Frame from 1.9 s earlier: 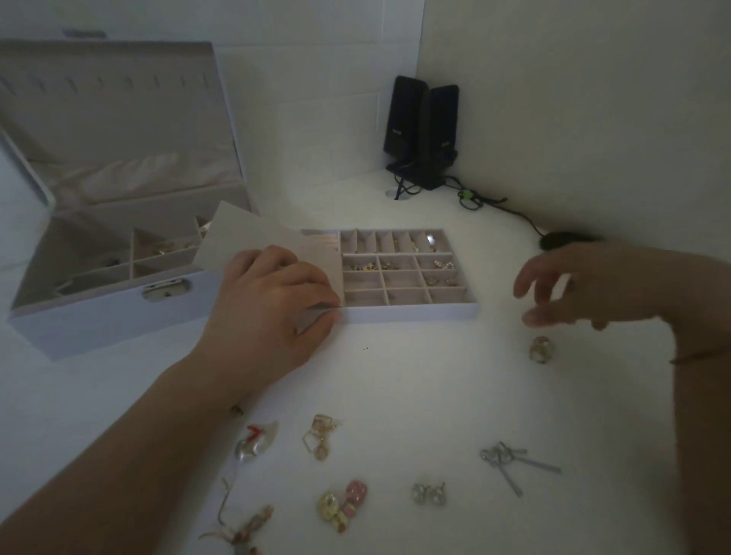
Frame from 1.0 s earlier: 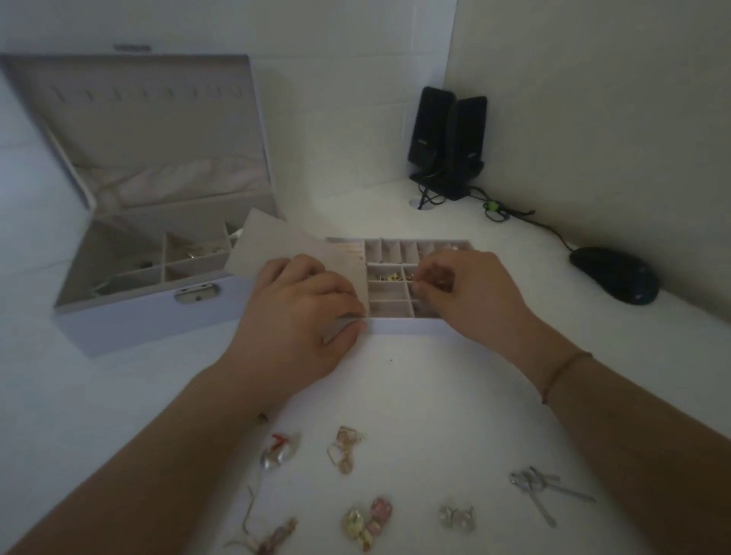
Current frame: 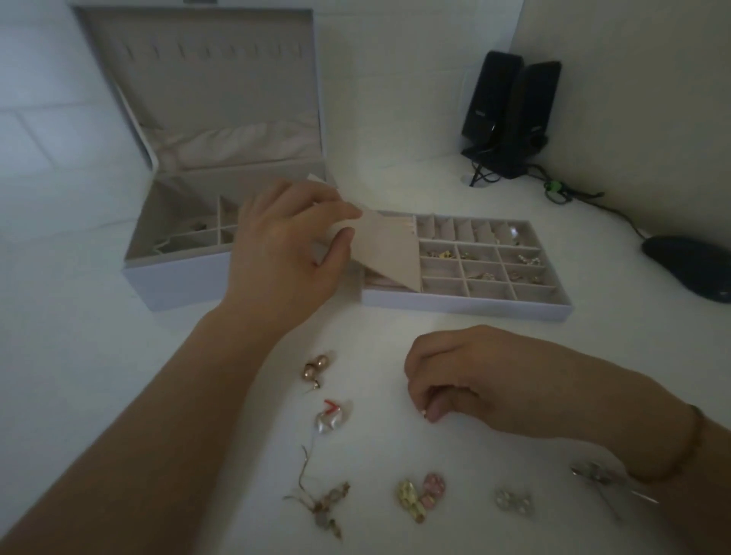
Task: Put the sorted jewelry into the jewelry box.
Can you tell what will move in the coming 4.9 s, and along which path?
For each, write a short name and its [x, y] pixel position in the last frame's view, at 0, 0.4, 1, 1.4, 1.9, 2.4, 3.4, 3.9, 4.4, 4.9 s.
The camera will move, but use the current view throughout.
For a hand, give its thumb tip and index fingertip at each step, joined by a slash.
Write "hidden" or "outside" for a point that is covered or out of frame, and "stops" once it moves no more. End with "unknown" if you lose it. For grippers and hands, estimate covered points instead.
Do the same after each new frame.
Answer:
gold geometric earrings: [426, 413] [454, 318] [441, 287] [434, 271] stops
gold ball earrings: [314, 370] [314, 370] [314, 370] [338, 374] [464, 211] hidden hidden hidden hidden hidden
pearl earrings with red accent: [330, 417] [330, 417] [330, 417] [330, 417] [330, 417] [330, 417] [393, 368] [441, 224] hidden hidden
left hand: [341, 227]/[348, 213] [339, 225]/[344, 216] [327, 216]/[340, 196] [328, 214]/[338, 201] [331, 215]/[338, 207] [331, 217]/[340, 210] [334, 224]/[342, 215] stops
right hand: [425, 405]/[425, 409] [451, 321]/[457, 320] [362, 320]/[349, 306] [347, 369]/[326, 367] [460, 219]/[464, 224] [448, 222]/[444, 226] [400, 369]/[377, 368] [443, 233]/[434, 225] [462, 241]/[444, 237] [319, 537]/[293, 504]

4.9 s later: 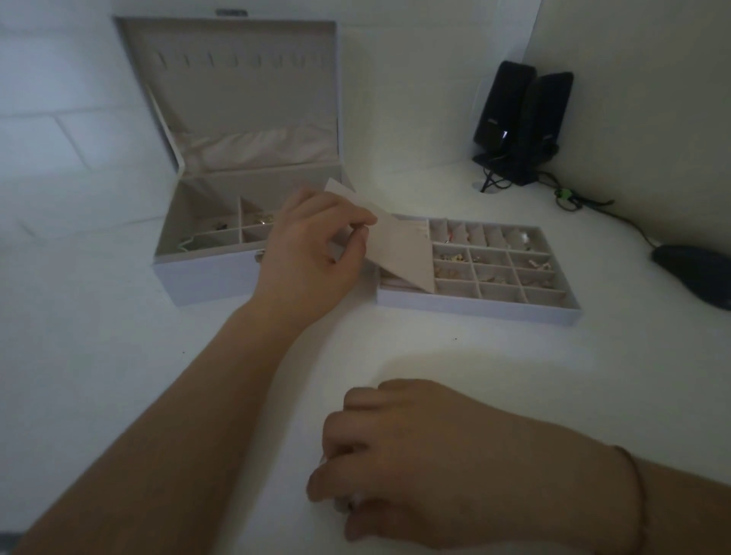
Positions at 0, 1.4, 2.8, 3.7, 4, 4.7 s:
long dangling beaded earrings: [343, 501] [450, 287] [466, 290] hidden hidden hidden
right hand: [340, 521]/[314, 490] [471, 285]/[446, 279] [468, 282]/[456, 278] [449, 295]/[442, 266] [451, 303]/[437, 282] [447, 300]/[442, 294]

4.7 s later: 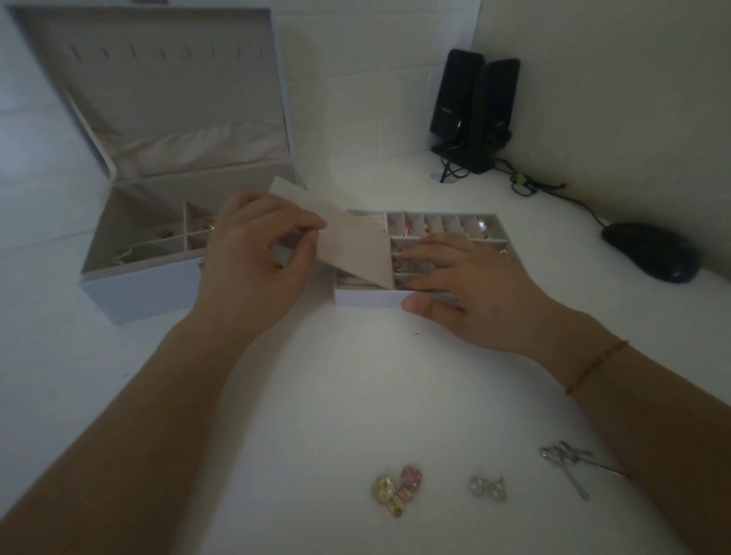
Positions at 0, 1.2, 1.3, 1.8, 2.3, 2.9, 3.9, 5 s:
yellow and pink gem earrings: [396, 488] [418, 417] [430, 393] [450, 275] [451, 285] stops
silver crystal stud earrings: [488, 488] [488, 488] [488, 488] [488, 488] [488, 488] [480, 414] [402, 223] hidden
right hand: [405, 295]/[402, 289] [424, 415]/[410, 419] [436, 394]/[423, 397] [461, 273]/[456, 274] [475, 453]/[434, 391] [472, 417]/[470, 409] [398, 225]/[406, 225] [419, 204]/[408, 209]

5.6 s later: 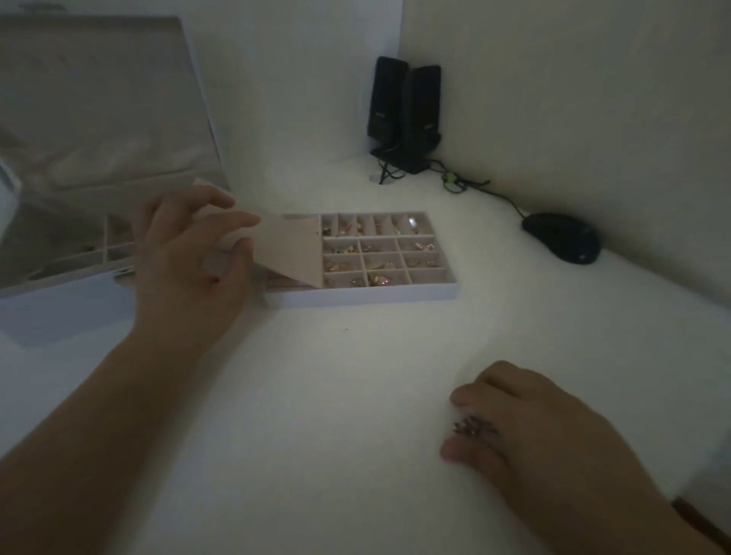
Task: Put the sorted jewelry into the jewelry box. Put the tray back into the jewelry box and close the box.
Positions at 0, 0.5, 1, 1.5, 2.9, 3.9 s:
silver bar drop earrings: [474, 428] [440, 421] [446, 227] [426, 242] hidden hidden
beige tray cover flap: [266, 239] [264, 237] [263, 237] [260, 233] [377, 264] [384, 262]
left hand: [239, 236]/[247, 218] [233, 239]/[243, 222] [233, 240]/[241, 227] [249, 242]/[251, 214] [330, 300]/[327, 275] [358, 292]/[332, 237]
right hand: [427, 439]/[444, 407] [444, 419]/[443, 427] [424, 239]/[417, 234] [420, 246]/[408, 244] [414, 271]/[422, 242] [398, 298]/[420, 209]

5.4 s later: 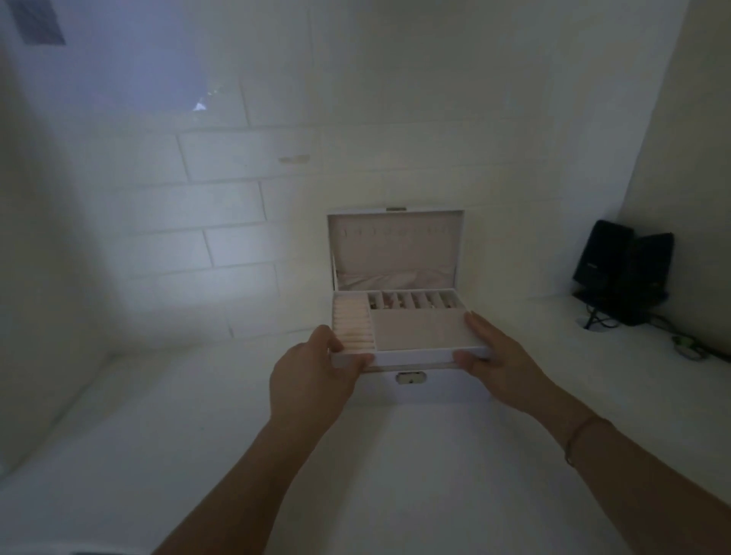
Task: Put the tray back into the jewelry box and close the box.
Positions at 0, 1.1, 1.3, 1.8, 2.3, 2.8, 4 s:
jewelry tray with compartments: [404, 326] [406, 327] [405, 332] [403, 339] [405, 349] [405, 349] hidden
beige tray cover flap: [425, 328] [426, 328] [423, 335] [419, 347] [426, 345] hidden hidden
white hinged jewelry box: [402, 304] [402, 304] [402, 304] [402, 304] [403, 306] [411, 344] [404, 327]
left hand: [369, 349]/[340, 349] [365, 350]/[337, 352] [362, 354]/[338, 355] [368, 355]/[341, 328] [332, 277]/[345, 285] [316, 305]/[325, 320] [360, 370]/[319, 324]
right hand: [454, 352]/[466, 313] [455, 350]/[466, 314] [454, 357]/[466, 320] [458, 343]/[458, 342] [465, 220]/[459, 232] [506, 298]/[482, 323] [456, 365]/[489, 307]

